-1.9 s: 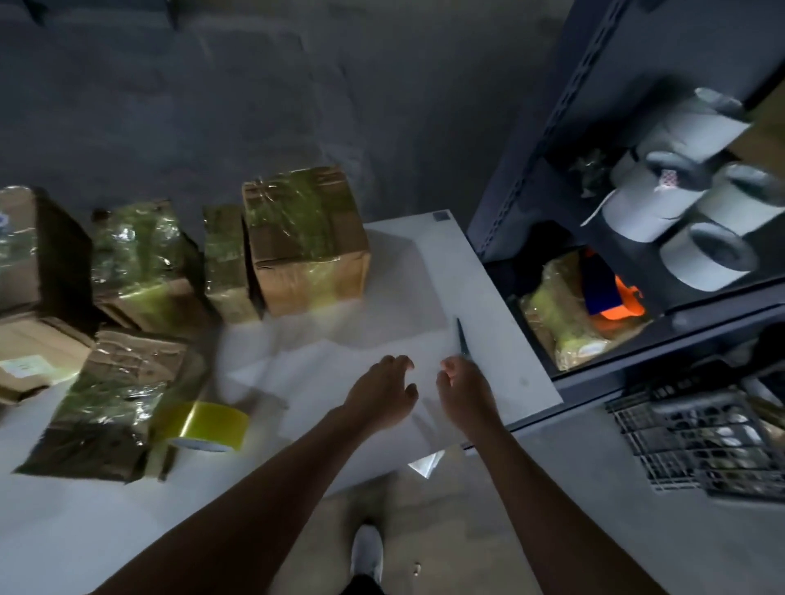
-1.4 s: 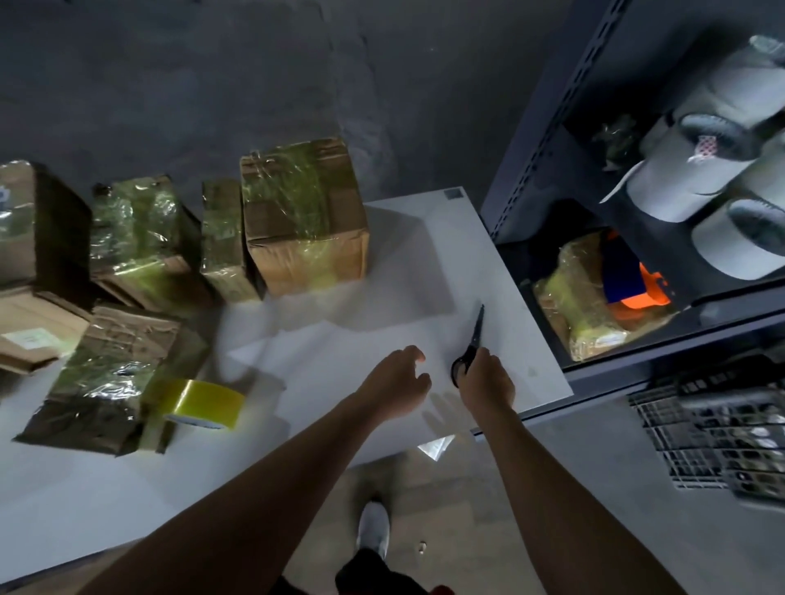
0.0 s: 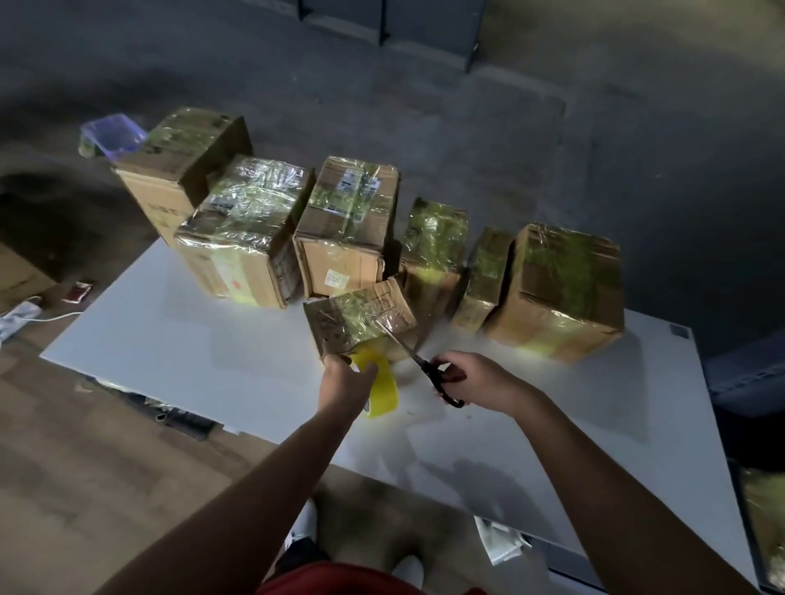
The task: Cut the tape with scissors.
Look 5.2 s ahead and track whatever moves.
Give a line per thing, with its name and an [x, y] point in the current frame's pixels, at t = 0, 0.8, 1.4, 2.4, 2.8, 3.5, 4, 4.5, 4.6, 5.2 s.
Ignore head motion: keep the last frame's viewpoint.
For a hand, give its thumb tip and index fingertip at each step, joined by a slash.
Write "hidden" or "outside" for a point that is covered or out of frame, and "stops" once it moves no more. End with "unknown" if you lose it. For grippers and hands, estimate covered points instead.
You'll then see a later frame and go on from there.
black-handled scissors: [423, 366] [430, 364] [394, 361] [398, 356] [400, 357] [403, 361] [413, 387] [487, 417] [486, 421] [479, 417]
yellow tape roll: [378, 384] [353, 392] [352, 393] [351, 391] [350, 391] [349, 391] [355, 406] [418, 415] [427, 422] [448, 413]
left hand: [371, 365]/[351, 367] [348, 391]/[335, 353] [346, 391]/[338, 346] [345, 389]/[336, 343] [345, 389]/[337, 346] [345, 389]/[336, 340] [355, 399]/[349, 374] [400, 415]/[408, 400] [407, 421]/[414, 405] [424, 408]/[433, 395]
right hand: [439, 384]/[428, 376] [433, 387]/[433, 370] [395, 379]/[400, 373] [398, 374]/[400, 367] [403, 376]/[402, 368] [405, 376]/[403, 372] [408, 408]/[413, 396] [494, 438]/[503, 426] [494, 442]/[504, 427] [463, 417]/[470, 418]

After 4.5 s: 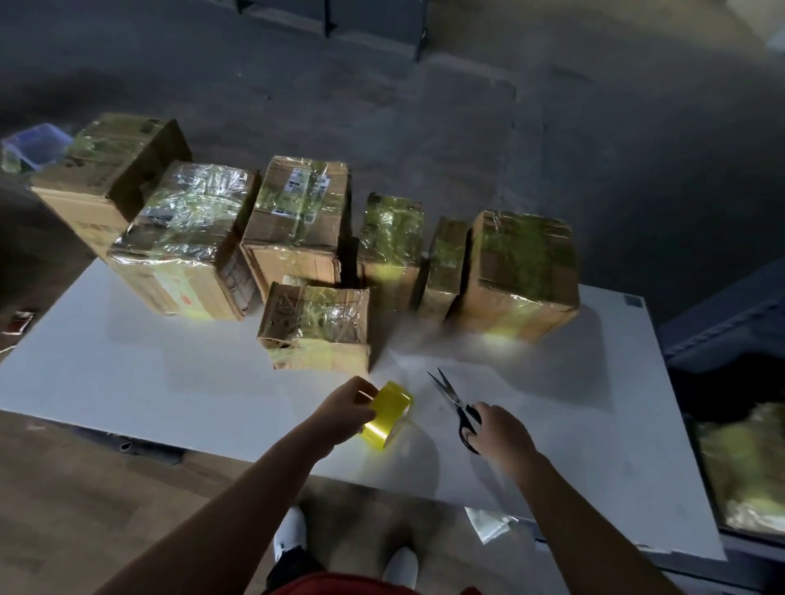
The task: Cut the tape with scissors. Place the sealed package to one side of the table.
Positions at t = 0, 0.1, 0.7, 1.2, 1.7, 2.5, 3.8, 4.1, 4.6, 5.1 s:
small taped cardboard box: [316, 326] [316, 326] [316, 326] [316, 326] [316, 326] [324, 322] [331, 361] [333, 361] [375, 357] [459, 327]
yellow tape roll: [386, 415] [395, 420] [414, 407] [512, 404] [513, 390] stops
left hand: [369, 416]/[376, 400] [376, 421]/[382, 404] [391, 406]/[400, 393] [434, 401]/[445, 396] [415, 369]/[428, 370] [311, 335]/[331, 311] [322, 341]/[303, 358] [318, 339]/[312, 363] [324, 317]/[345, 344] [443, 306]/[453, 324]
right hand: [466, 426]/[474, 413] [466, 430]/[475, 413] [432, 410]/[440, 409] [532, 414]/[547, 417] [525, 402]/[523, 408] [347, 362]/[343, 377] [327, 338]/[350, 357] [340, 337]/[337, 374] [377, 338]/[376, 364] [504, 295]/[500, 341]

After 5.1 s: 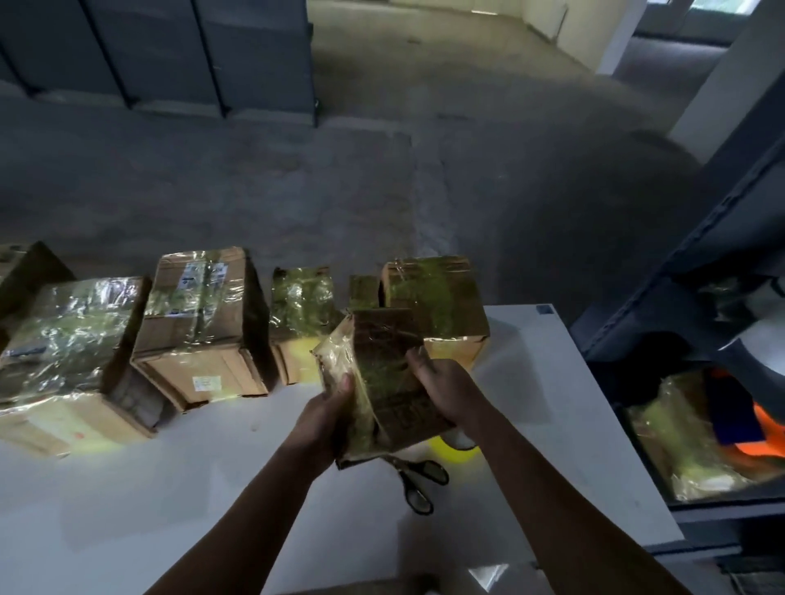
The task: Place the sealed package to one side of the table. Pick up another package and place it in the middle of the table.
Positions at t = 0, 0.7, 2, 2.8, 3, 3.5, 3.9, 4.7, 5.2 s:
small taped cardboard box: [383, 385] [495, 316] [540, 331] [551, 330] stops
larger cardboard box with yellow tape stripe: [438, 304] [438, 304] [438, 304] [455, 283] [458, 267] [385, 319] [283, 436] [274, 447] [298, 432]
left hand: [351, 376]/[371, 387] [487, 300]/[455, 299] [545, 306]/[548, 309] [444, 292]/[404, 289] [454, 275]/[401, 271] [384, 313]/[332, 301] [270, 418]/[230, 411] [246, 447]/[229, 441] [231, 443]/[240, 408]
right hand: [408, 349]/[416, 394] [548, 299]/[544, 325] [559, 330]/[561, 308] [483, 287]/[496, 278] [494, 255]/[511, 254] [391, 298]/[449, 271] [296, 397]/[336, 423] [346, 399]/[340, 404] [333, 403]/[344, 395]

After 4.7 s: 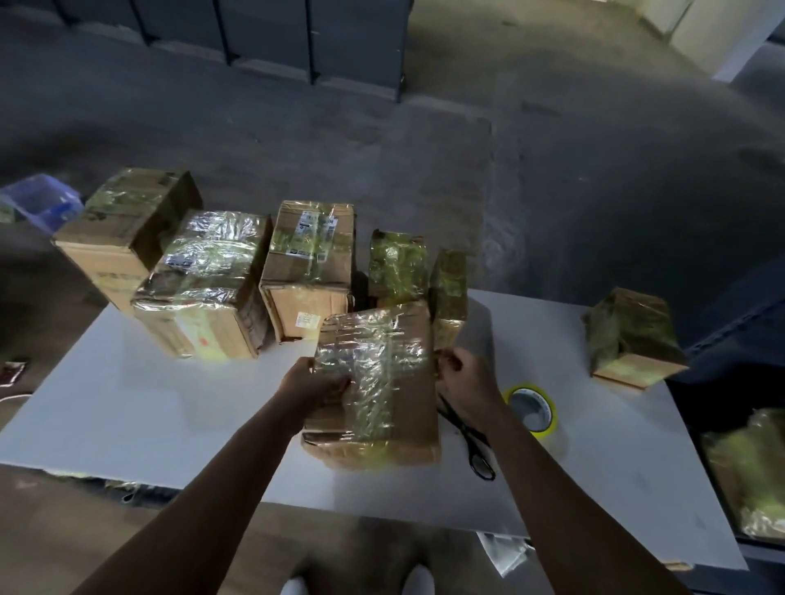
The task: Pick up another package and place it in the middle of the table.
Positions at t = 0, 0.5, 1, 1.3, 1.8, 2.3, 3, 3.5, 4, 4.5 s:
larger cardboard box with yellow tape stripe: [373, 385] [402, 377] [394, 391] [380, 396] [363, 386] [355, 386] [371, 407] [363, 392] [355, 388] [379, 396]
left hand: [352, 379]/[333, 372] [339, 372]/[347, 345] [385, 366]/[367, 362] [362, 366]/[360, 374] [347, 345]/[350, 331] [347, 358]/[336, 335] [341, 370]/[333, 383] [326, 364]/[315, 341] [364, 340]/[330, 336] [352, 355]/[350, 370]
right hand: [441, 357]/[433, 361] [438, 356]/[440, 353] [430, 358]/[440, 353] [431, 361]/[441, 352] [391, 365]/[419, 355] [395, 377]/[412, 380] [410, 364]/[430, 355] [419, 341]/[423, 335] [408, 364]/[433, 354] [418, 352]/[434, 341]

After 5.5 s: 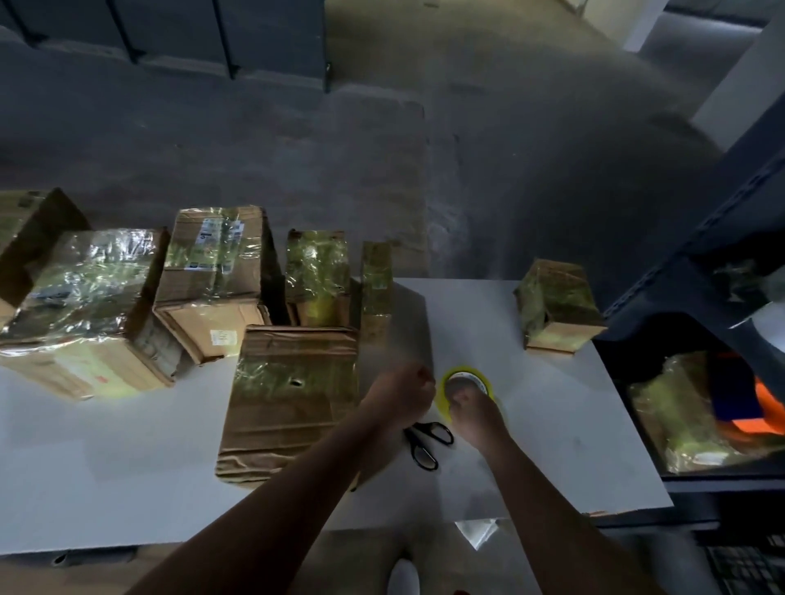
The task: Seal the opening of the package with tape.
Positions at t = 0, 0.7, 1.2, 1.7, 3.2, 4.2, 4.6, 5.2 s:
yellow tape roll: [465, 390] [441, 331] [351, 299] [328, 325] [275, 348] [263, 372] [260, 372] [272, 370]
left hand: [425, 378]/[429, 378] [439, 345]/[422, 370] [353, 317]/[344, 328] [270, 281]/[281, 273] [256, 345]/[256, 363] [230, 370]/[222, 395] [248, 374]/[251, 398] [248, 346]/[244, 364]
right hand: [456, 404]/[451, 402] [434, 367]/[441, 358] [397, 319]/[394, 300] [356, 307]/[341, 294] [297, 308]/[312, 337] [260, 338]/[284, 349] stops

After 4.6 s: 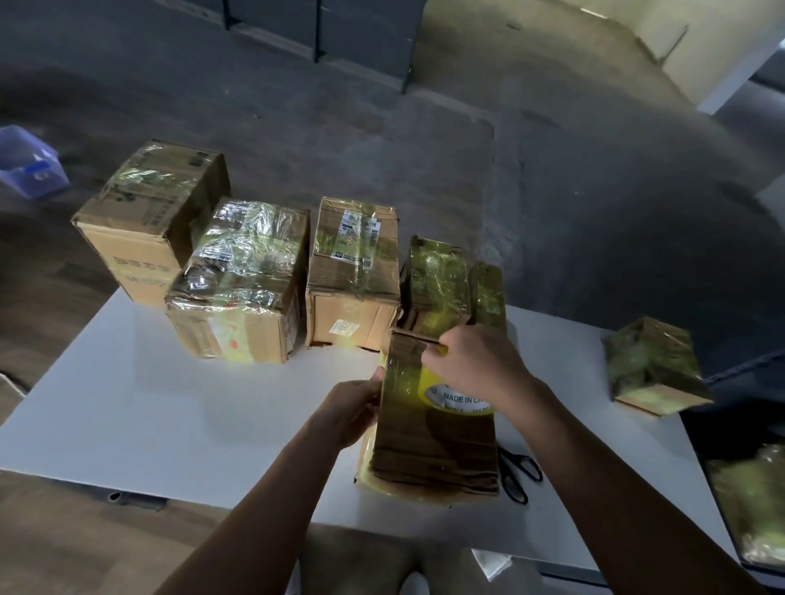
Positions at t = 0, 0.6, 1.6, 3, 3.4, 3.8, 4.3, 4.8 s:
yellow tape roll: [454, 385] [460, 385] [512, 395] [525, 417] [520, 421] [523, 408] [498, 381] [459, 381]
larger cardboard box with yellow tape stripe: [432, 420] [436, 421] [453, 422] [444, 419] [437, 416] [437, 416] [432, 416] [412, 411]
left hand: [387, 373]/[390, 398] [398, 348]/[384, 363] [471, 428]/[447, 363] [502, 445]/[494, 381] [467, 501]/[508, 429] [479, 494]/[499, 427] [457, 493]/[459, 428] [394, 482]/[391, 416]
right hand: [429, 346]/[459, 365] [429, 342]/[456, 360] [492, 350]/[524, 378] [515, 392]/[537, 415] [516, 393]/[523, 415] [519, 378]/[537, 404] [493, 351]/[512, 372] [449, 351]/[458, 368]

